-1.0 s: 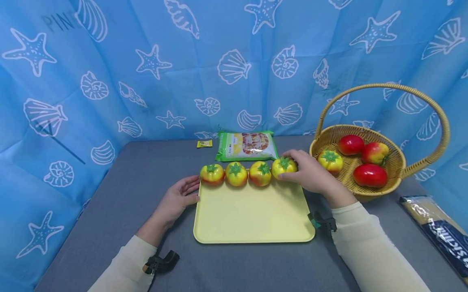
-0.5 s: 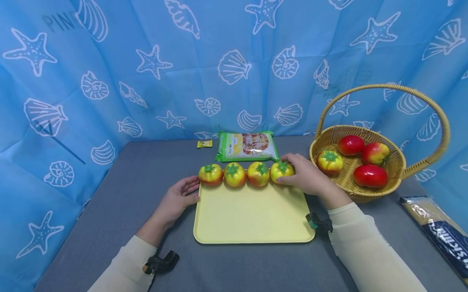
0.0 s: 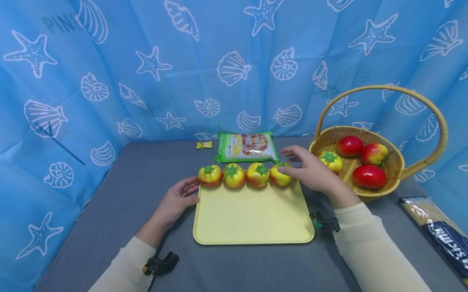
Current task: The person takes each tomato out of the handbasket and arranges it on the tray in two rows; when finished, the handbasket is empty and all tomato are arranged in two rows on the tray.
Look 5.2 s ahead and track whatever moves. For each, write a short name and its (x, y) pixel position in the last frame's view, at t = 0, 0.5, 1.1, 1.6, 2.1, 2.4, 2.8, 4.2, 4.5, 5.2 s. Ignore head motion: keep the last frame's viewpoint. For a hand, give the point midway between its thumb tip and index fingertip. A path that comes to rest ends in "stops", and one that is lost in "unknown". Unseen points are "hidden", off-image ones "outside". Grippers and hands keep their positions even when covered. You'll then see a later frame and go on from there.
red-yellow tomato: (331, 162) (331, 162) (331, 162) (331, 162) (329, 164) (325, 165) (325, 164) (273, 163) (254, 175) (225, 198)
right hand: (284, 160) (306, 139) (342, 129) (350, 134) (330, 151) (326, 161) (325, 160) (275, 160) (255, 174) (225, 198)

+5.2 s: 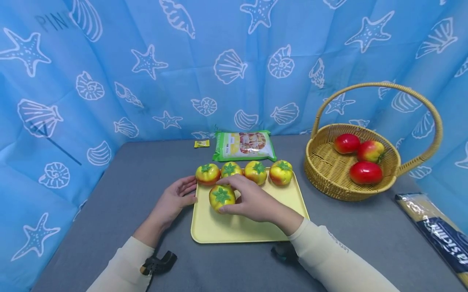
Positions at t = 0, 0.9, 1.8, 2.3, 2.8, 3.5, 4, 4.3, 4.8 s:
red-yellow tomato: (222, 197) (209, 199) stops
right hand: (222, 197) (209, 196) (213, 191) (219, 174) (239, 152) (279, 132) (325, 117) (353, 111) (367, 117)

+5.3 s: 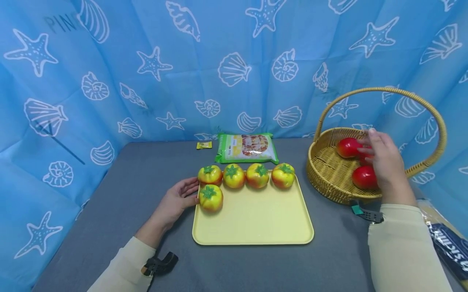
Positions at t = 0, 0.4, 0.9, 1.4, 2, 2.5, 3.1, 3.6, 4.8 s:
red-yellow tomato: (366, 178) (366, 179) (355, 181) (348, 185) (332, 171) (331, 158) (313, 151) (287, 159) (242, 190)
right hand: (372, 133) (366, 137) (352, 147) (339, 163) (333, 167) (332, 152) (315, 146) (288, 156) (240, 192)

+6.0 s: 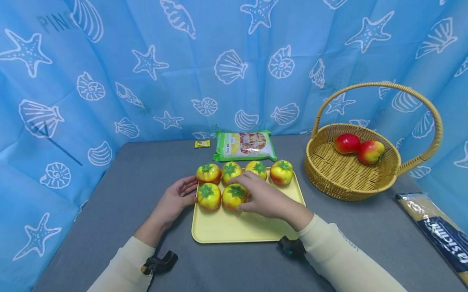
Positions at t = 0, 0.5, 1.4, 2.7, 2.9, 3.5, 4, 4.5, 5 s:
red-yellow tomato: (371, 152) (371, 152) (371, 152) (371, 152) (371, 152) (370, 151) (367, 152) (346, 158) (342, 160)
right hand: (238, 196) (240, 189) (273, 149) (377, 115) (388, 116) (389, 125) (380, 128) (350, 147) (342, 155)

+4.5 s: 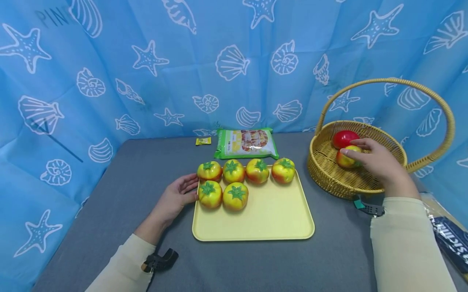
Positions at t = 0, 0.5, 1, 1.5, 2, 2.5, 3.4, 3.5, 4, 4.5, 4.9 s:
red-yellow tomato: (350, 157) (345, 159) (340, 158) (343, 152) (338, 139) (325, 138) (292, 152) (288, 154) (278, 163) (268, 182) (265, 191)
right hand: (354, 145) (346, 154) (344, 153) (345, 147) (342, 138) (329, 136) (294, 151) (291, 153) (281, 163) (272, 181) (267, 191)

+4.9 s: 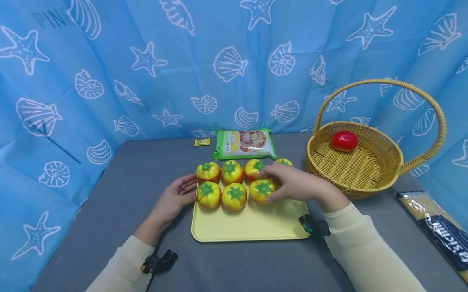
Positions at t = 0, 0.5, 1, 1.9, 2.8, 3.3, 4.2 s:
right hand: (266, 191) (263, 195) (262, 192) (290, 148) (351, 107) (361, 96) (362, 111)

